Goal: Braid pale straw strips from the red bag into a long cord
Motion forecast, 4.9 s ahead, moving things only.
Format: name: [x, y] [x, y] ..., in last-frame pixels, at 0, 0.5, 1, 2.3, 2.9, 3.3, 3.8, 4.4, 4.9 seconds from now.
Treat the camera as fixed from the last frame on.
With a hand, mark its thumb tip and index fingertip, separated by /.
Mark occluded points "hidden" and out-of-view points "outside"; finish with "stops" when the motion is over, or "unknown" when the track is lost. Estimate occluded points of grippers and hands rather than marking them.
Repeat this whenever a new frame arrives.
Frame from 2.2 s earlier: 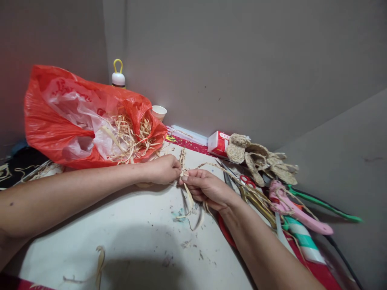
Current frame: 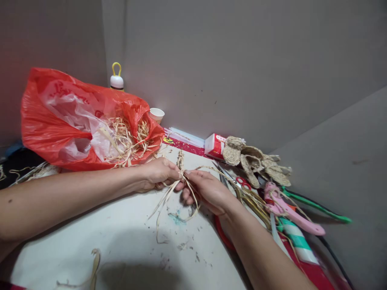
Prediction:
left hand: [185, 177]/[180, 179] [183, 180]/[181, 181] [179, 180]/[178, 187] [178, 178]/[179, 186] [182, 181]/[179, 186] [182, 179]/[178, 184] [185, 176]/[179, 180] [185, 177]/[182, 181] [185, 180]/[183, 186]
right hand: [182, 172]/[184, 183] [180, 176]/[192, 187] [178, 177]/[190, 186] [180, 181]/[182, 191] [177, 185]/[184, 194] [181, 183]/[186, 196] [180, 190]/[178, 193] [191, 183]/[193, 202] [178, 174]/[185, 186]

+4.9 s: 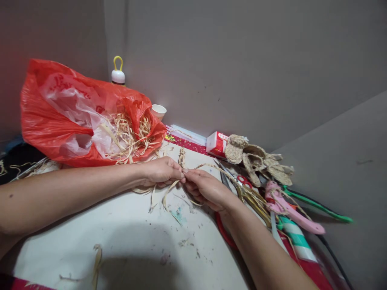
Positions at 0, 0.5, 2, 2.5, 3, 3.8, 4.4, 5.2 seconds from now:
braided straw cord: [181, 164] [182, 164] [180, 165] [181, 166] [178, 166] [175, 173] [174, 165] [175, 166]
red plastic bag of straw: [90, 117] [90, 117] [90, 117] [90, 117] [90, 117] [84, 130] [74, 125] [79, 124]
left hand: [188, 178]/[185, 183] [179, 181]/[180, 187] [177, 176]/[177, 186] [186, 173]/[180, 181] [182, 176]/[180, 180] [174, 183]/[180, 183] [176, 181]/[177, 185] [176, 182]/[182, 185]
right hand: [180, 171]/[186, 184] [179, 179]/[184, 188] [178, 180]/[181, 189] [183, 179]/[184, 189] [195, 177]/[202, 191] [148, 136]/[144, 133] [169, 110]/[170, 114] [151, 100]/[162, 91]

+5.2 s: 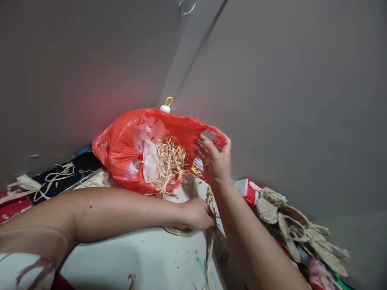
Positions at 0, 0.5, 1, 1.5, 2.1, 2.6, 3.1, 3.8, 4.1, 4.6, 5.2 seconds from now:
braided straw cord: [210, 206] [210, 212] [211, 207] [215, 208] [219, 208] [219, 209] [220, 210] stops
red plastic bag of straw: [149, 151] [149, 149] [152, 144] stops
pale straw strip: hidden hidden [239, 167] [270, 234] [227, 226] [225, 227] [224, 225] hidden hidden hidden hidden
left hand: [211, 225]/[216, 230] [209, 224]/[217, 226] [213, 223]/[215, 229] [221, 222]/[216, 226] [223, 220]/[217, 224] [223, 221]/[214, 223] [223, 222]/[214, 223] [226, 224]/[217, 226] [224, 223]/[219, 232] [223, 225]/[222, 235] [225, 224]/[227, 232]
right hand: [204, 141]/[214, 135] [184, 139]/[198, 118] [244, 166]/[245, 156] [278, 240]/[273, 253] [230, 229]/[226, 230] [228, 231]/[227, 238] [228, 230]/[228, 241] [234, 227]/[227, 219] [224, 228]/[224, 244] [225, 228]/[222, 237] [224, 228]/[228, 247]

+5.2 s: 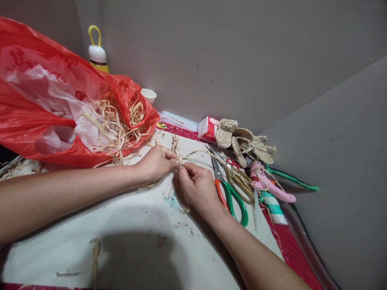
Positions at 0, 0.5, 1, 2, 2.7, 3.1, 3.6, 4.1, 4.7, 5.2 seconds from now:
left hand: [179, 165]/[181, 171] [180, 163]/[181, 168] [181, 160]/[181, 165] [178, 166]/[186, 174] [177, 178]/[182, 179] [180, 177]/[179, 181] [181, 172]/[180, 178] [179, 169]/[179, 179] [179, 173]/[178, 178] [181, 171]/[173, 173]
right hand: [180, 168]/[185, 181] [175, 170]/[171, 179] [195, 154]/[189, 157] [178, 164]/[186, 178] [176, 167]/[191, 180] [178, 169]/[186, 179] [181, 169]/[181, 178] [178, 172]/[181, 181] [183, 174]/[187, 185] [176, 178]/[181, 192]

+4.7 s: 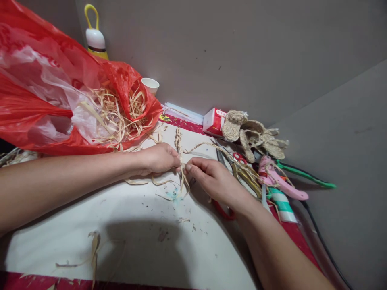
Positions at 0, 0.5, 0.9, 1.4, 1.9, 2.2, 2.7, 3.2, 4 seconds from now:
left hand: [182, 166]/[180, 172] [184, 164]/[175, 166] [187, 164]/[185, 171] [189, 161]/[184, 170] [180, 169]/[181, 175] [178, 171]/[176, 178] [182, 182]/[187, 185] [181, 163]/[181, 172] [179, 166]/[180, 170]
right hand: [186, 167]/[190, 179] [179, 172]/[183, 187] [171, 184]/[171, 192] [195, 154]/[192, 158] [180, 165]/[189, 176] [181, 167]/[186, 177] [178, 165]/[187, 181] [181, 164]/[184, 173] [184, 167]/[185, 176]

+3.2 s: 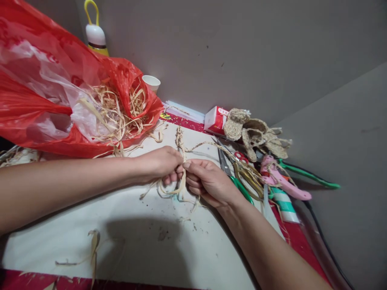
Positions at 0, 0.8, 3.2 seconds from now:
left hand: [182, 162]/[182, 171] [180, 164]/[181, 169] [186, 160]/[187, 157]
right hand: [182, 162]/[184, 172] [184, 165]/[186, 175] [102, 102]/[105, 110]

